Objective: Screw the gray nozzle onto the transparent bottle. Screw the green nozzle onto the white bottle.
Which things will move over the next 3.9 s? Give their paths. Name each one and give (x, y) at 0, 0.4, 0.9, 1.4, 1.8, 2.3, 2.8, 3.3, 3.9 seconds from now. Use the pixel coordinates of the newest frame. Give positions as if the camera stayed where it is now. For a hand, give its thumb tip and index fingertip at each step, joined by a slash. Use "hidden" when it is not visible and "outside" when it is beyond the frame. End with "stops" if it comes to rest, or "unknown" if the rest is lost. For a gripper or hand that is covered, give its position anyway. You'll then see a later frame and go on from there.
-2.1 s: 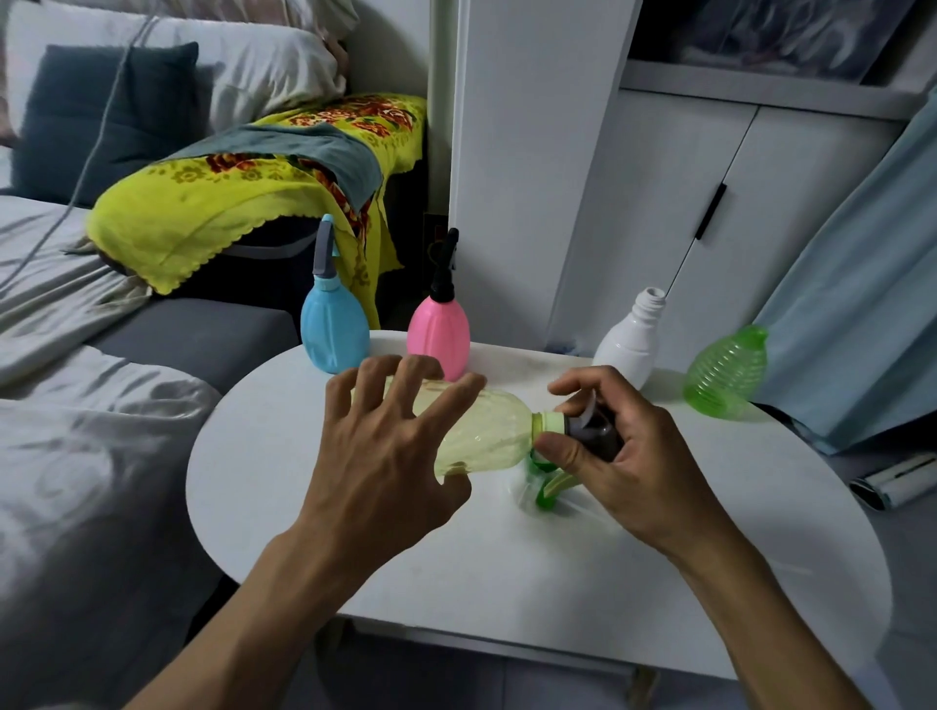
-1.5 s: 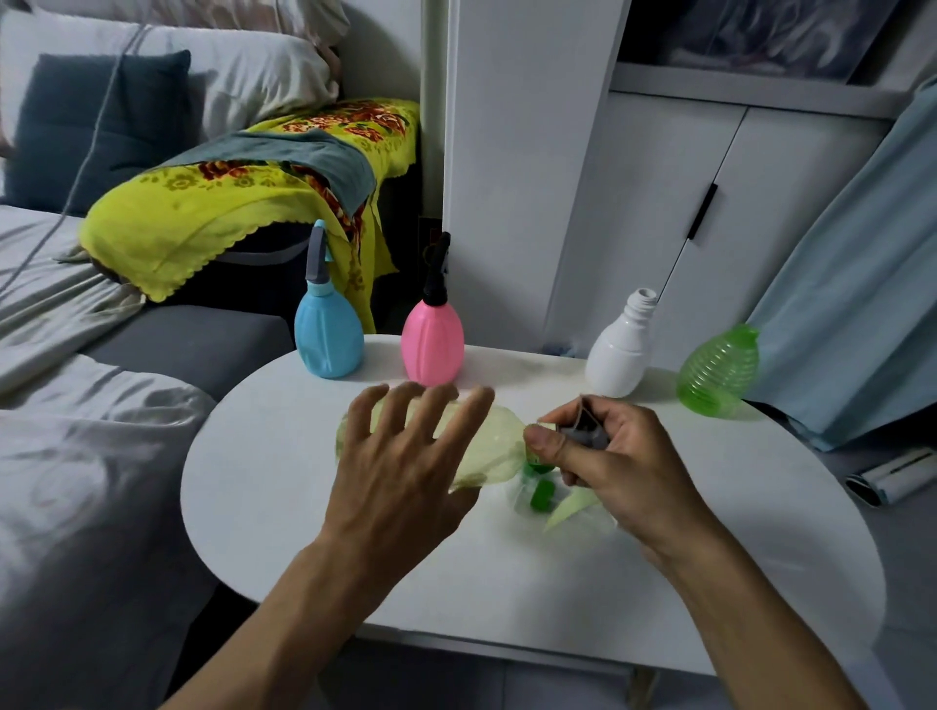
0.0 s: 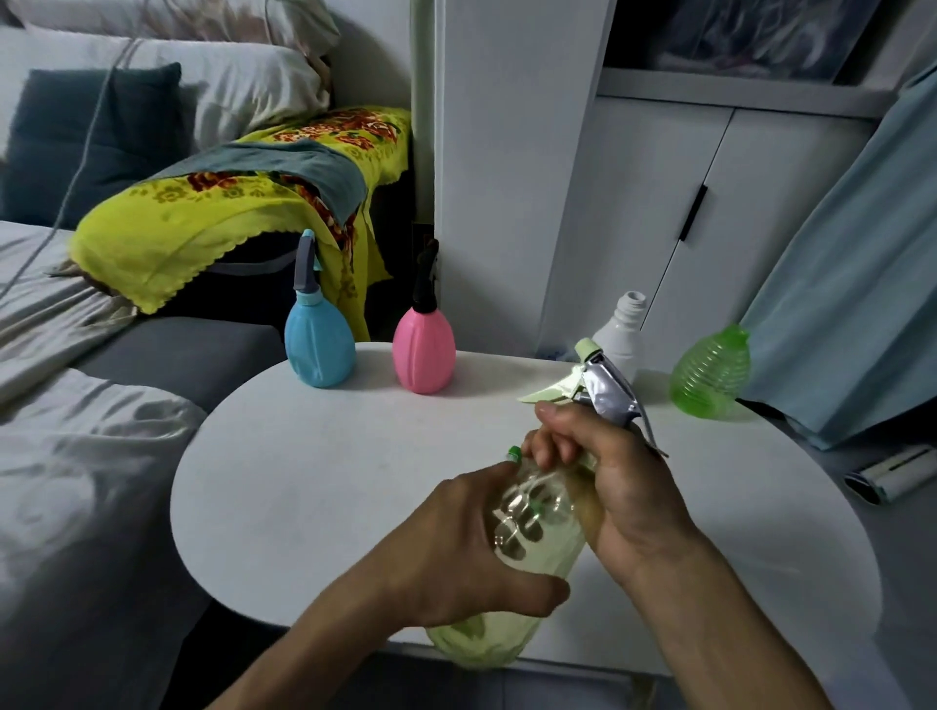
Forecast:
transparent yellowish bottle: (520, 556) (543, 479) (529, 478) (549, 494) (525, 432) (527, 331) (514, 347) (522, 352) (522, 352)
gray spray nozzle: (603, 386) (668, 390) (655, 370) (651, 377) (547, 301) (546, 240) (533, 268) stops
white bottle: (619, 337) (619, 337) (619, 337) (619, 337) (619, 337) (619, 337) (619, 337) (619, 337) (641, 323)
left hand: (565, 589)/(541, 518) (560, 572)/(531, 424) (543, 562)/(517, 412) (566, 577)/(527, 432) (552, 496)/(511, 394) (388, 339)/(397, 327) (421, 357)/(433, 340) (464, 384)/(472, 370) (507, 409)/(500, 373)
right hand: (530, 414)/(574, 457) (606, 373)/(618, 418) (602, 364)/(628, 414) (580, 377)/(593, 421) (481, 452)/(506, 393) (508, 337)/(548, 315) (496, 385)/(529, 346) (614, 342)/(654, 328) (646, 295)/(662, 289)

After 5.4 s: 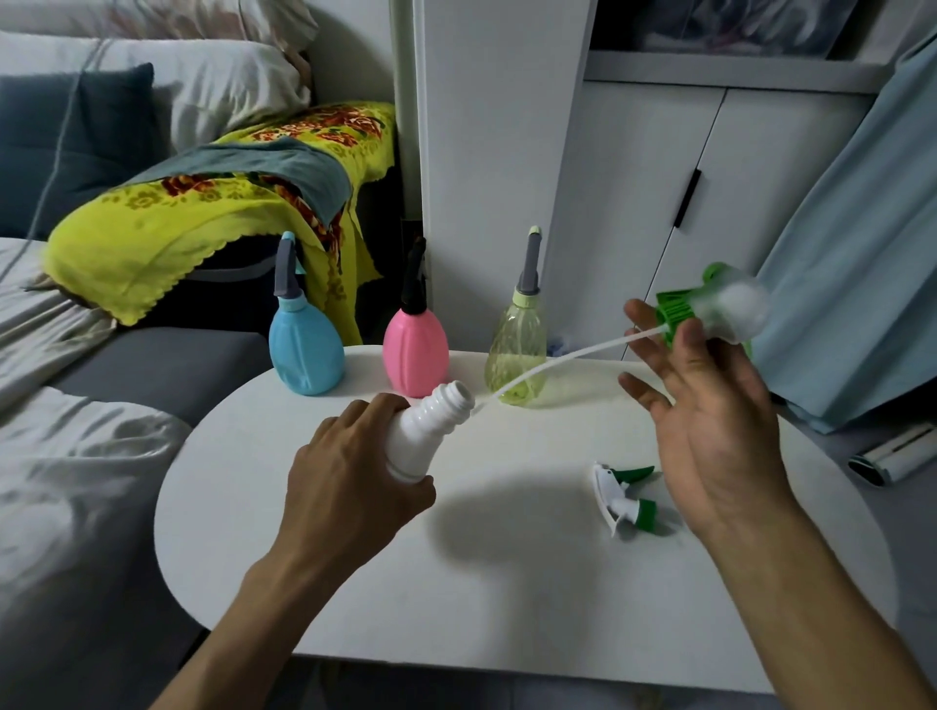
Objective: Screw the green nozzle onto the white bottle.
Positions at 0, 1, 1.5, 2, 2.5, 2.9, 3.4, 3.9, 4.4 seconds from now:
white bottle: (414, 439) (445, 446) (441, 450) (444, 472) (447, 470) (452, 473) (452, 472) (448, 473) (482, 512)
green and translucent spray nozzle: (717, 307) (548, 386) (541, 402) (552, 456) (555, 458) (558, 462) (563, 456) (554, 465) (585, 423)
left hand: (429, 485)/(407, 426) (458, 494)/(442, 428) (444, 495)/(437, 433) (437, 508)/(440, 445) (426, 508)/(433, 443) (429, 507)/(435, 448) (432, 512)/(436, 450) (422, 510)/(433, 447) (516, 573)/(496, 479)
right hand: (685, 322)/(675, 303) (512, 414)/(512, 365) (500, 438)/(575, 342) (515, 492)/(522, 446) (508, 490)/(531, 426) (513, 495)/(532, 414) (519, 493)/(529, 424) (511, 495)/(526, 417) (629, 373)/(537, 394)

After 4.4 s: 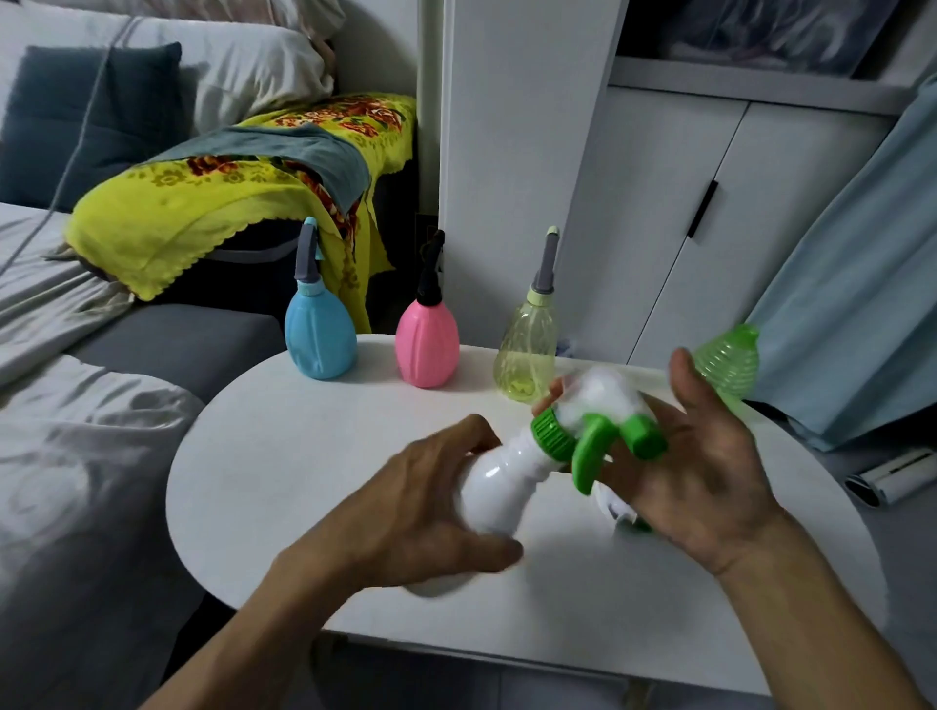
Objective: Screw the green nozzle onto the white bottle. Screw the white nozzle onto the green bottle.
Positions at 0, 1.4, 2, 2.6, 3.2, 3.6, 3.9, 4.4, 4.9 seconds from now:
white bottle: (490, 498) (541, 564) (586, 521) (616, 488) (651, 343) (634, 361) stops
green and translucent spray nozzle: (597, 417) (626, 400) (692, 375) (721, 368) (710, 247) (665, 283) stops
green ribbed bottle: (728, 363) (728, 363) (728, 363) (728, 363) (728, 363) (728, 363) (728, 363) (728, 363) (699, 361)
left hand: (521, 557)/(506, 467) (584, 558)/(565, 536) (598, 579)/(581, 496) (621, 584)/(577, 447) (516, 438)/(488, 370) (511, 461)/(505, 387) (516, 459)/(503, 386) (528, 473)/(517, 398) (606, 492)/(557, 372)
right hand: (644, 370)/(551, 387) (545, 433)/(582, 450) (607, 390)/(637, 415) (618, 369)/(629, 374) (634, 330)/(671, 308) (615, 354)/(647, 334) (646, 401)/(666, 376) (709, 359)/(774, 345) (685, 359)/(710, 336)

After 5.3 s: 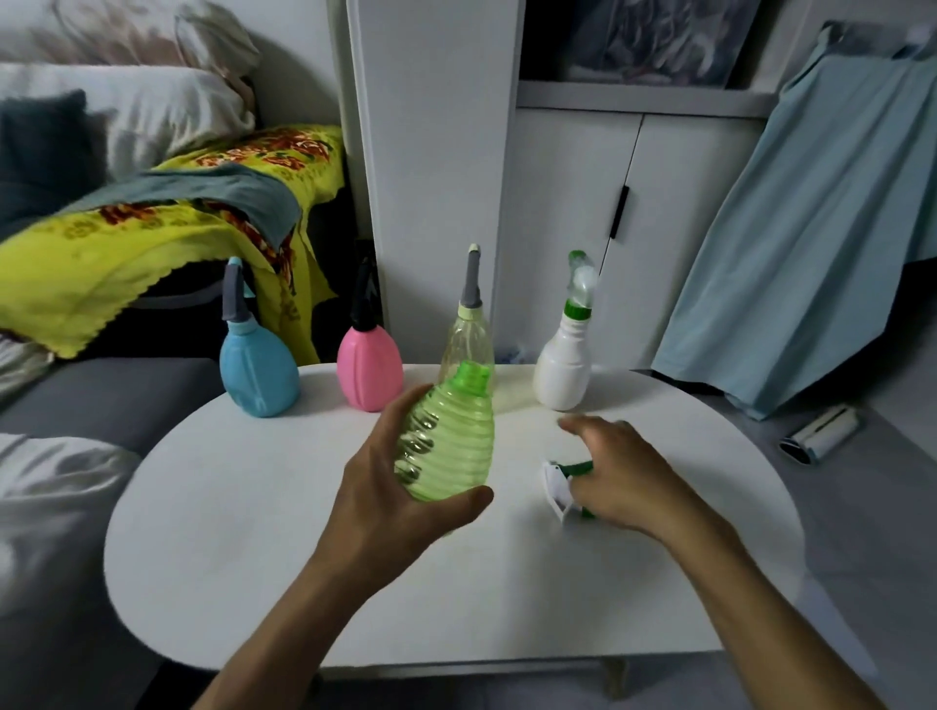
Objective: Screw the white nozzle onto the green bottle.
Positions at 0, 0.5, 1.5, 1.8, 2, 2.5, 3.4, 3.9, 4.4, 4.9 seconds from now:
green ribbed bottle: (447, 436) (432, 444) (443, 463) (422, 474) (406, 490) (407, 483) (414, 472) (422, 478) (416, 476) (418, 465)
white spray nozzle with green trigger: (562, 489) (679, 304) (545, 402) (539, 438) (521, 461) (513, 452) (522, 447) (521, 463) (525, 453) (536, 452)
left hand: (491, 500)/(442, 392) (460, 509)/(424, 392) (452, 523)/(444, 398) (433, 547)/(443, 411) (410, 560)/(432, 419) (401, 545)/(428, 420) (400, 537)/(428, 416) (404, 543)/(437, 421) (404, 538)/(432, 417) (434, 521)/(415, 413)
right hand: (562, 476)/(558, 441) (656, 329)/(645, 323) (513, 411)/(503, 380) (497, 462)/(489, 421) (489, 484)/(466, 441) (470, 475)/(470, 418) (472, 468)/(484, 409) (484, 447)/(482, 409) (476, 486)/(485, 423) (509, 400)/(502, 389)

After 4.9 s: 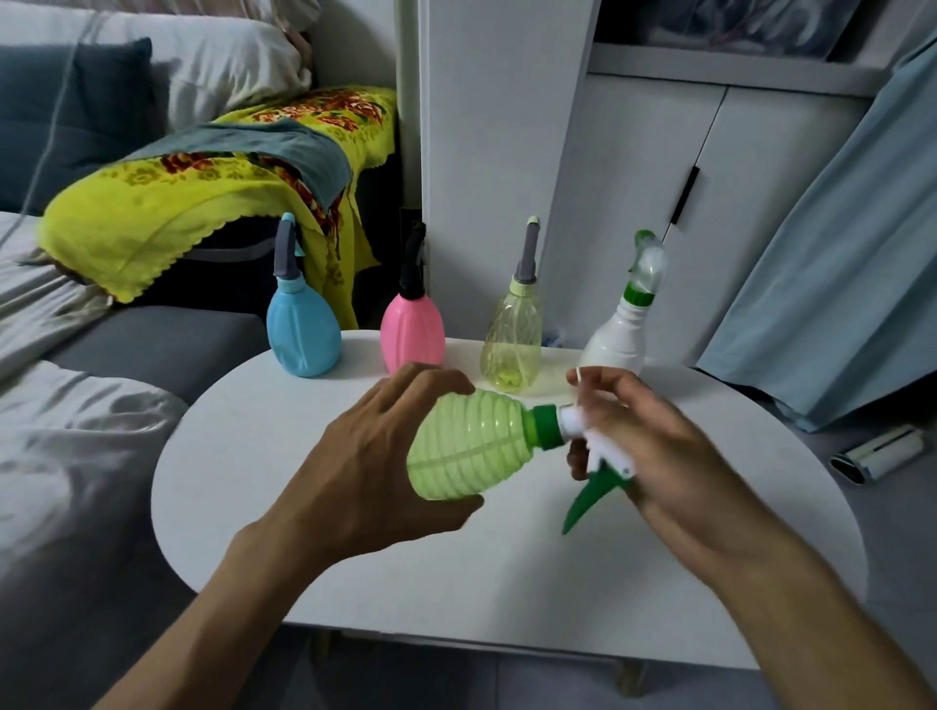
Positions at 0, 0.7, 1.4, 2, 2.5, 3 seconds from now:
green ribbed bottle: (467, 444) (543, 482) (570, 489) (579, 474) (595, 416) (728, 368)
white spray nozzle with green trigger: (594, 444) (611, 315) (698, 362) (699, 354) (674, 293) (768, 294)
left hand: (480, 504)/(470, 389) (536, 448)/(571, 458) (561, 514)/(568, 446) (599, 530)/(569, 438) (600, 448)/(553, 383) (541, 416)/(527, 379)
right hand: (574, 386)/(562, 374) (608, 363)/(571, 361) (623, 367)/(645, 412) (618, 363)/(637, 400) (609, 406)/(620, 350) (696, 356)/(747, 341)

